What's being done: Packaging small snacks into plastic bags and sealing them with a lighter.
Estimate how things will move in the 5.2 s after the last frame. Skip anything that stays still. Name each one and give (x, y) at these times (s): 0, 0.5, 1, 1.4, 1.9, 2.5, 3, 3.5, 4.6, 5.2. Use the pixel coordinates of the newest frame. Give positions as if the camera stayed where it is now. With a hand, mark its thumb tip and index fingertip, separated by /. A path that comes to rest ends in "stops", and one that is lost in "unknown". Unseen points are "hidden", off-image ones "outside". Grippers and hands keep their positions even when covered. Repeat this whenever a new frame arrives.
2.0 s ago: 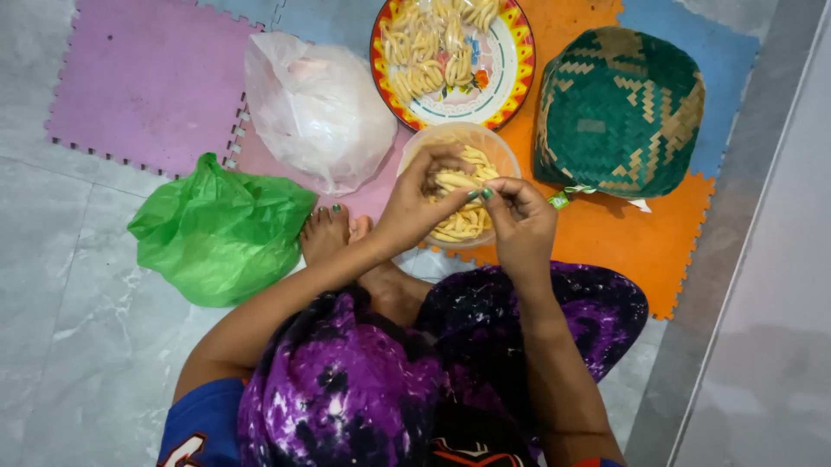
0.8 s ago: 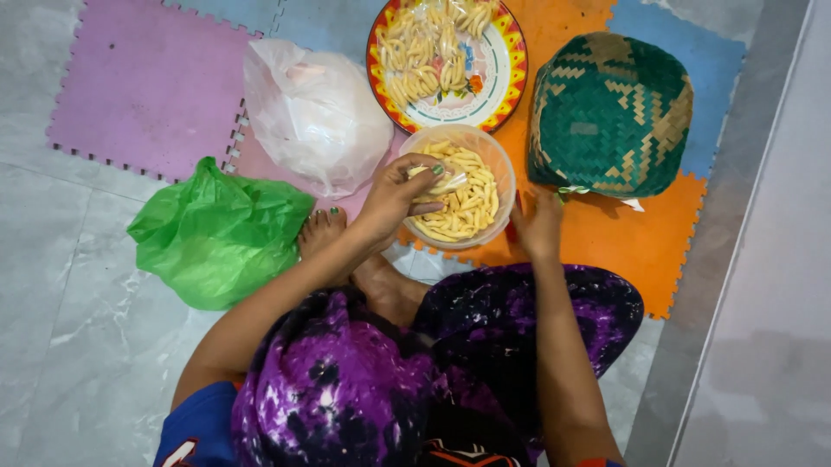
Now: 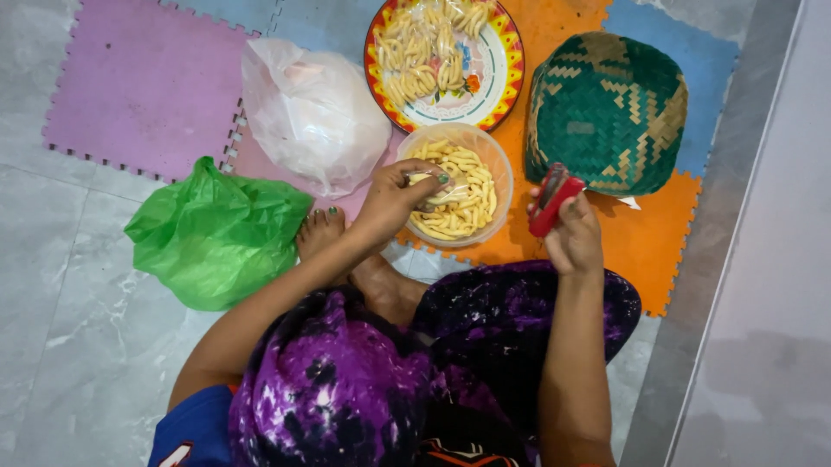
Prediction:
red stapler: (554, 200) (488, 203) (485, 200) (490, 200) (496, 207) (490, 203) (483, 202) (489, 202) (497, 209) (488, 211)
small clear bag filled with snacks: (439, 187) (432, 186) (434, 189) (436, 188) (434, 192) (433, 192) (430, 193) (431, 181) (429, 173) (431, 179)
left hand: (440, 183)/(440, 175) (446, 188)/(450, 175) (447, 191)/(452, 180) (448, 192)/(454, 178) (451, 192)/(451, 181) (449, 190)/(452, 184) (448, 189)/(449, 183) (446, 189)/(450, 178) (447, 191)/(427, 146) (452, 194)/(434, 161)
right hand: (571, 196)/(558, 176) (469, 220)/(476, 174) (465, 211)/(468, 178) (467, 216)/(469, 173) (477, 237)/(478, 180) (474, 225)/(471, 181) (473, 222)/(469, 184) (476, 224)/(470, 180) (479, 237)/(481, 181) (471, 237)/(471, 185)

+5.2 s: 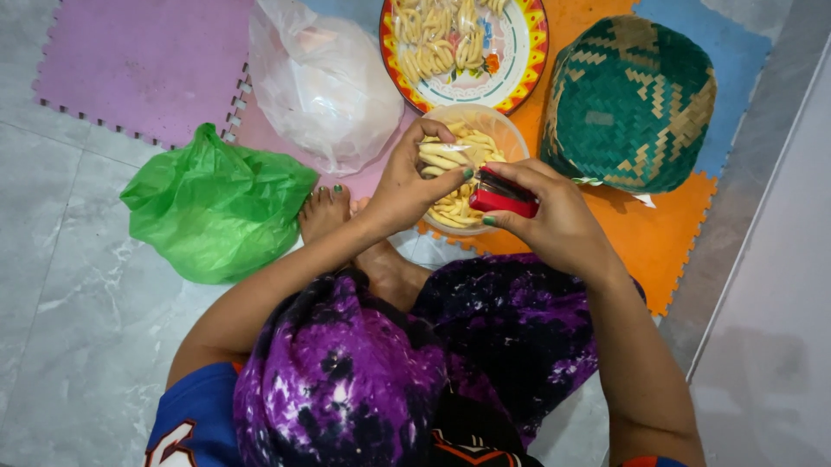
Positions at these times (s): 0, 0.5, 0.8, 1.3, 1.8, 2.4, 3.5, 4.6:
red stapler: (504, 195) (502, 193) (513, 190) (541, 207) (538, 208) (526, 203) (515, 212) (537, 206)
left hand: (466, 174)/(449, 137) (469, 176)/(455, 139) (470, 176)/(450, 121) (471, 178)/(453, 113) (473, 182)/(458, 113) (460, 159)/(452, 117) (466, 175)/(452, 117) (465, 173)/(445, 110)
right hand: (484, 221)/(488, 166) (484, 214)/(484, 168) (493, 215)/(498, 164) (512, 209)/(528, 146) (507, 211)/(533, 146) (495, 210)/(529, 141) (484, 212)/(533, 140) (586, 164)/(518, 169)

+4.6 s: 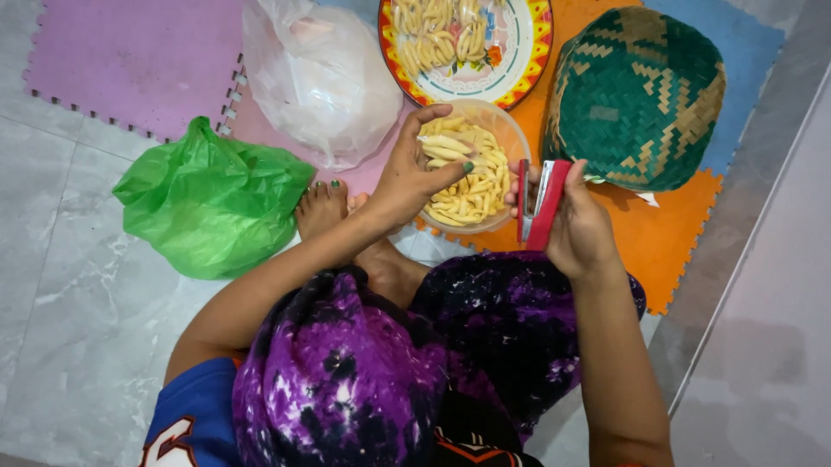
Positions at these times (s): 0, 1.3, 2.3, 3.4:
red stapler: (540, 202) (505, 191) (508, 193) (523, 197)
small clear bag filled with snacks: (448, 148) (456, 158) (460, 160) (451, 143)
left hand: (468, 168)/(449, 104) (474, 177)/(468, 117) (472, 175)/(475, 119) (441, 146)/(452, 112)
right hand: (591, 159)/(521, 164) (477, 209)/(488, 166) (484, 205)/(488, 172) (503, 193)/(522, 182)

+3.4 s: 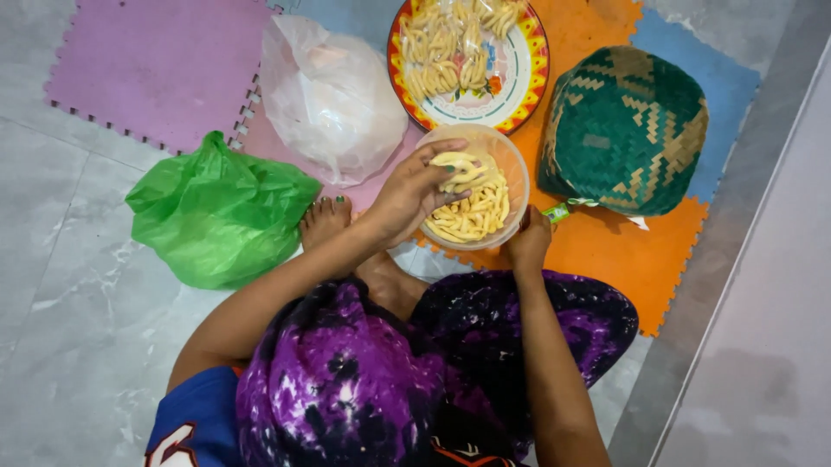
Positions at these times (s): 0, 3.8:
red stapler: (523, 221) (499, 245)
small clear bag filled with snacks: (458, 169) (464, 95)
right hand: (504, 216)/(522, 207) (460, 226)/(462, 203)

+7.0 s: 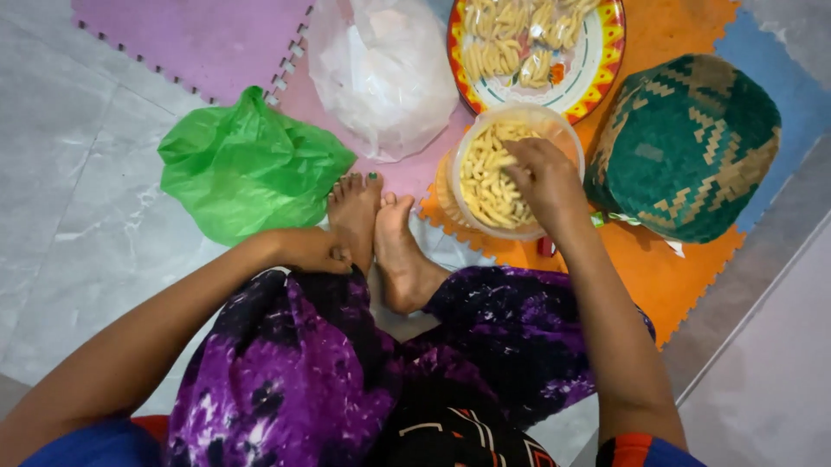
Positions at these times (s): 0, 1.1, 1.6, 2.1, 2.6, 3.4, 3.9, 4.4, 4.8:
small empty clear plastic bag: hidden hidden hidden (403, 114) (452, 143) (464, 176) (473, 179) (478, 176) (477, 186)
left hand: (347, 273)/(340, 270) (361, 60)/(352, 32) (334, 53)/(335, 46) (390, 113)/(390, 108) (437, 153)/(430, 147) (456, 180)/(458, 170) (469, 151)/(482, 141) (467, 143)/(493, 116) (476, 172)/(499, 124)
right hand: (502, 174)/(502, 146) (492, 181)/(497, 148) (487, 191)/(500, 154) (495, 183)/(501, 165) (493, 168)/(504, 147) (465, 194)/(463, 177) (435, 213)/(472, 150) (481, 206)/(477, 158) (491, 211)/(482, 160)

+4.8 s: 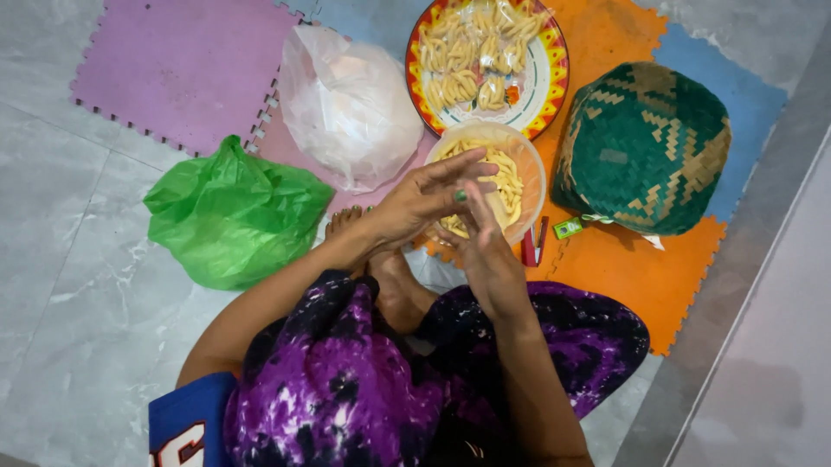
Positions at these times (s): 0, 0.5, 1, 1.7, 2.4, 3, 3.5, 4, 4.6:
small empty clear plastic bag: (469, 205) (479, 206) (476, 195) (468, 194) (430, 178) (440, 179) (426, 179) (428, 181) (439, 187)
yellow snack stick: hidden hidden hidden hidden hidden (476, 195) (491, 193) (458, 211) (466, 201)
left hand: (467, 193)/(481, 147) (474, 196)/(484, 151) (464, 190)/(475, 150) (463, 195)/(464, 141) (417, 156)/(428, 122) (429, 173)/(428, 133) (421, 159)/(419, 166) (430, 157)/(426, 165) (440, 170)/(434, 172)
right hand: (485, 226)/(469, 181) (451, 232)/(468, 188) (451, 227)/(471, 182) (456, 216)/(457, 184) (518, 188)/(522, 159) (479, 210)/(486, 193) (490, 203)/(498, 194) (468, 223)/(469, 212) (475, 219)/(477, 207)

